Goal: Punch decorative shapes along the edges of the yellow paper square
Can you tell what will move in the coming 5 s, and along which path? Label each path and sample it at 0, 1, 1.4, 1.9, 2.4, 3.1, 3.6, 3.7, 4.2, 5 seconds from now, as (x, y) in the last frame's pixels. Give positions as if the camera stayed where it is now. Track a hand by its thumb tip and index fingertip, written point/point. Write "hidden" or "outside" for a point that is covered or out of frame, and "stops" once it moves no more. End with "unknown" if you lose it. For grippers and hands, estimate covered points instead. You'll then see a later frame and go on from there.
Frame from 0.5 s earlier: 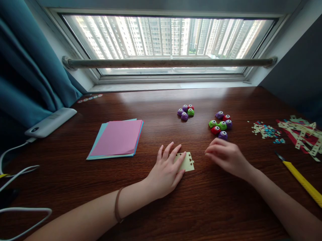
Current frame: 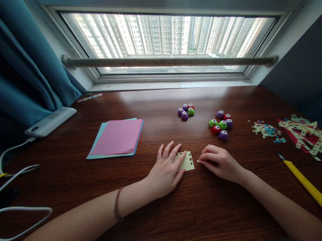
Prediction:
yellow paper square: (186, 161) (186, 161) (186, 161) (186, 163) (186, 161) (178, 163) (180, 164) (183, 167) (182, 167) (184, 170)
purple craft punch: (185, 116) (185, 116) (185, 116) (184, 115) (201, 152) (200, 160) (197, 160) (197, 160) (198, 160) (195, 163)
right hand: (202, 162)/(200, 163) (262, 125)/(262, 124) (233, 124)/(231, 123) (184, 117)/(183, 112) (204, 156)/(201, 147) (203, 164)/(201, 156) (201, 165)/(199, 157) (200, 166)/(198, 157) (200, 166)/(200, 158) (199, 168)/(197, 160)

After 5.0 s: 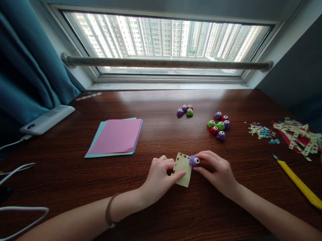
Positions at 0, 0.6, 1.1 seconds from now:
left hand: (185, 172)/(181, 178) (184, 178)/(183, 161) (183, 174)/(183, 164)

